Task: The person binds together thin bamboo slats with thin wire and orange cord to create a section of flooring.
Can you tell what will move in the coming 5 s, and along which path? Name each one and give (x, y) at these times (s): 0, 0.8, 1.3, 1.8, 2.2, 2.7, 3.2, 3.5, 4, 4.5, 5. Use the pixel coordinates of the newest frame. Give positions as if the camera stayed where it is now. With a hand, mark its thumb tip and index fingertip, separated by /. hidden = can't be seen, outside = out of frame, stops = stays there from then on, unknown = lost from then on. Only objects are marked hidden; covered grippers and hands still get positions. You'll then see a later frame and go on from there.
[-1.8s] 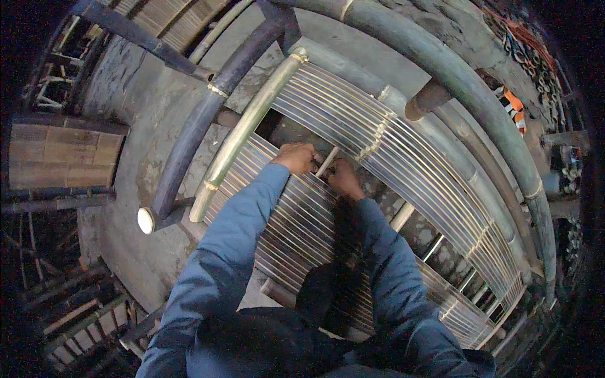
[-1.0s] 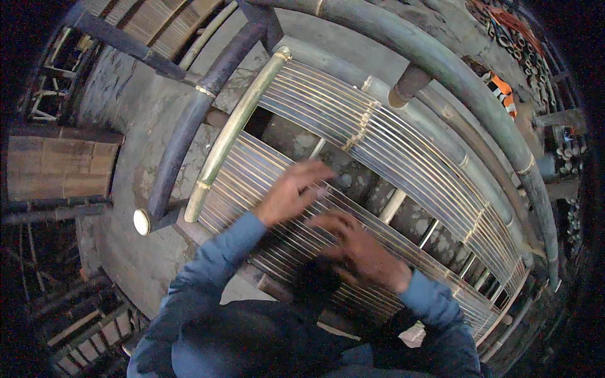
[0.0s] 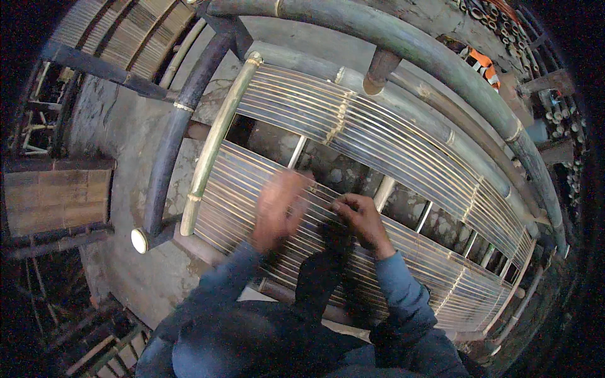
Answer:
long thin bamboo slat: hidden hidden hidden hidden hidden (378, 210) (378, 210) (378, 210) (383, 199) (401, 208) (379, 200)
thin binding wire: (323, 201) (300, 197) (305, 165) (294, 159) (289, 152) (298, 190) (292, 204) (303, 194) (293, 203) (320, 173) (294, 149)
left hand: (307, 203)/(310, 180) (281, 160)/(279, 155) (286, 152)/(284, 144) (285, 152)/(291, 149) (284, 150)/(286, 150) (280, 153)/(287, 153) (283, 145)/(283, 121) (286, 144)/(283, 119) (288, 151)/(274, 154) (288, 146)/(282, 150) (287, 151)/(296, 144)
right hand: (335, 203)/(333, 208) (323, 231)/(322, 227) (332, 172)/(328, 173) (294, 156)/(293, 146) (296, 151)/(292, 133) (314, 229)/(313, 223) (300, 239)/(305, 235) (330, 216)/(326, 217) (292, 234)/(301, 236) (356, 178)/(350, 178) (296, 151)/(301, 146)

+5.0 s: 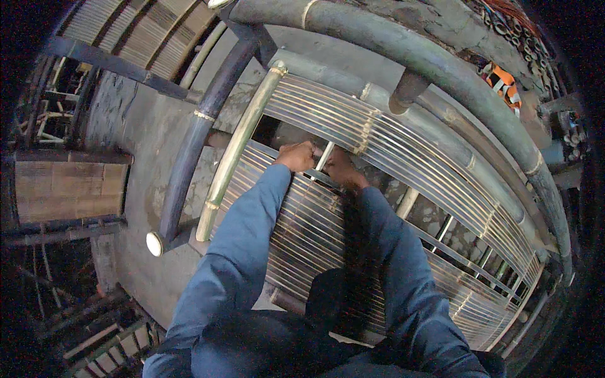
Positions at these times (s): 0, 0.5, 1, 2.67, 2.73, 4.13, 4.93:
long thin bamboo slat: (401, 224) (401, 224) (401, 224) (401, 224) (401, 224) (443, 242) (412, 231)
thin binding wire: (319, 163) (310, 159) (315, 167) (311, 194) (311, 195) hidden hidden
left hand: (311, 164)/(321, 157) (298, 142)/(301, 140) (308, 160)/(313, 159) (309, 185)/(315, 184) (307, 188)/(313, 187) (420, 231)/(418, 228) (301, 186)/(295, 186)
right hand: (320, 165)/(326, 160) (329, 169)/(333, 156) (323, 167)/(332, 133) (317, 224)/(313, 222) (316, 227)/(312, 225) (417, 262)/(419, 264) (423, 268)/(424, 270)

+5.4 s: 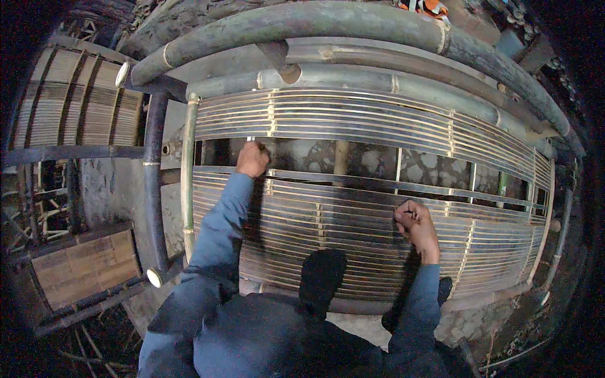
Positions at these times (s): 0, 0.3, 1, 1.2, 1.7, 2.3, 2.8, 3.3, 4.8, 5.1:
long thin bamboo slat: (369, 183) (371, 184) (383, 184) (369, 184) (352, 190) (378, 183) (394, 177) (390, 155) stops
thin binding wire: (396, 208) (398, 209) (403, 219) (405, 218) (409, 214) (414, 210) (404, 207) (444, 235) (397, 186) (404, 188)
left hand: (270, 151)/(262, 149) (344, 182)/(337, 173) (342, 175)/(340, 158) (245, 167)/(245, 159) (238, 172)/(237, 166) (348, 172)/(350, 165) (386, 183)/(386, 169) (378, 167)/(384, 153) (391, 184)/(395, 183) (386, 172)/(390, 172)
right hand: (396, 212)/(398, 215) (401, 214)/(401, 214) (410, 228)/(411, 226) (426, 204)/(429, 199) (365, 195)/(373, 185) (423, 213)/(430, 215) (408, 210)/(412, 212) (464, 255)/(462, 256) (399, 189)/(404, 164) (425, 196)/(425, 187)

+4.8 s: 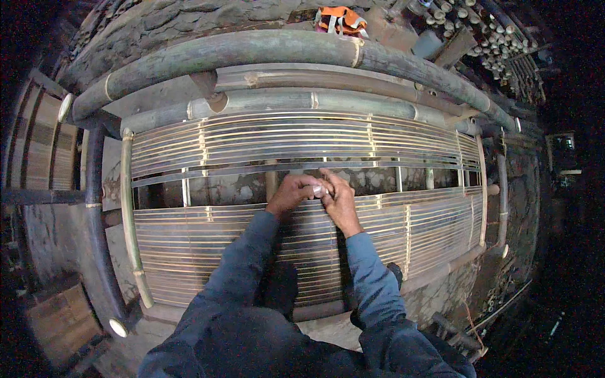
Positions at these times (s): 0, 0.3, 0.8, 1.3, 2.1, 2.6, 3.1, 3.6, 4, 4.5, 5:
thin binding wire: (324, 191) (330, 191) (352, 192) (359, 186) (319, 189) (322, 194) (353, 208) hidden hidden hidden hidden
thin binding wire: hidden hidden hidden hidden hidden hidden hidden hidden hidden (409, 201) (439, 222)
left hand: (318, 190)/(321, 189) (311, 181)/(315, 180) (315, 183)/(316, 175) (369, 169)/(362, 172) (315, 196)/(314, 192) (318, 189)/(320, 186) (350, 217)/(346, 213) (346, 234)/(336, 234) (271, 261)/(266, 257) (305, 234)/(304, 234) (394, 221)/(391, 218)
right hand: (326, 193)/(327, 170) (352, 194)/(351, 186) (388, 197)/(383, 191) (363, 189)/(364, 178) (327, 184)/(328, 181) (327, 197)/(333, 181) (366, 209)/(368, 202) (428, 230)/(424, 222) (442, 221)/(443, 215) (412, 206)/(414, 202) (449, 230)/(450, 231)

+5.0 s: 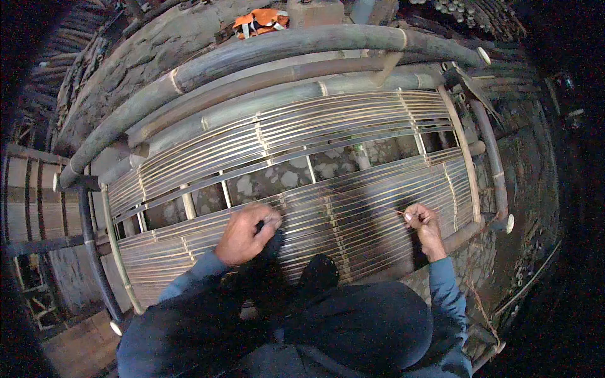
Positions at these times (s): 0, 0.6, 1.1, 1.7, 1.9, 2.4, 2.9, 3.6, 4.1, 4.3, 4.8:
thin binding wire: (388, 208) (366, 216) (346, 176) (308, 180) (303, 175) (340, 194) (337, 210) hidden hidden hidden hidden
thin binding wire: hidden hidden hidden hidden hidden hidden hidden (432, 169) (424, 167) (437, 176) (446, 206)
left hand: (275, 223)/(276, 220) (357, 217)/(351, 215) (329, 157)/(328, 161) (301, 188)/(308, 185) (293, 183)/(300, 181) (326, 191)/(327, 180) (333, 216)/(326, 217) (349, 181)/(358, 173) (409, 147)/(405, 134) (441, 167)/(438, 157) (450, 197)/(446, 196)
right hand: (404, 216)/(406, 217) (395, 216)/(392, 213) (356, 179)/(356, 181) (317, 175)/(317, 172) (320, 175)/(314, 160) (354, 197)/(354, 190) (357, 209)/(355, 208) (438, 178)/(440, 173) (431, 172)/(431, 170) (445, 183)/(443, 184) (456, 216)/(452, 216)

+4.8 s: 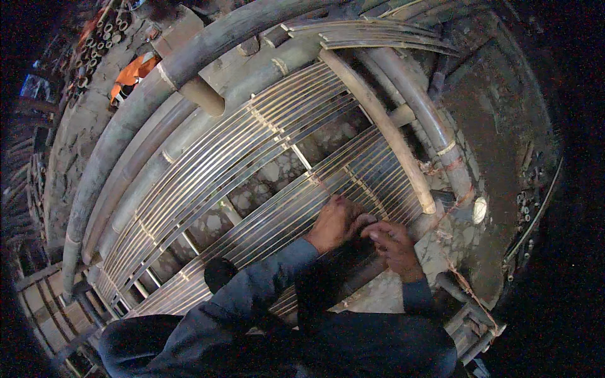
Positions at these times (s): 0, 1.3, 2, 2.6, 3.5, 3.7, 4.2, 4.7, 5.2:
thin binding wire: (359, 228) (314, 179) (371, 205) (313, 176) (304, 169) (300, 169) (351, 181) hidden hidden
left hand: (362, 216)/(358, 213) (301, 170)/(295, 175) (359, 190)/(349, 193) (301, 174)/(297, 177) (294, 166)/(297, 162) (294, 167)/(298, 162) (343, 184)/(339, 176) (343, 208)/(347, 197) (358, 221)/(369, 213)
right hand: (377, 238)/(373, 237) (328, 179)/(331, 178) (400, 211)/(396, 208) (355, 154)/(349, 147) (316, 153)/(308, 134) (305, 171)/(297, 147) (367, 173)/(363, 174) (399, 200)/(397, 199) (429, 176)/(427, 173)

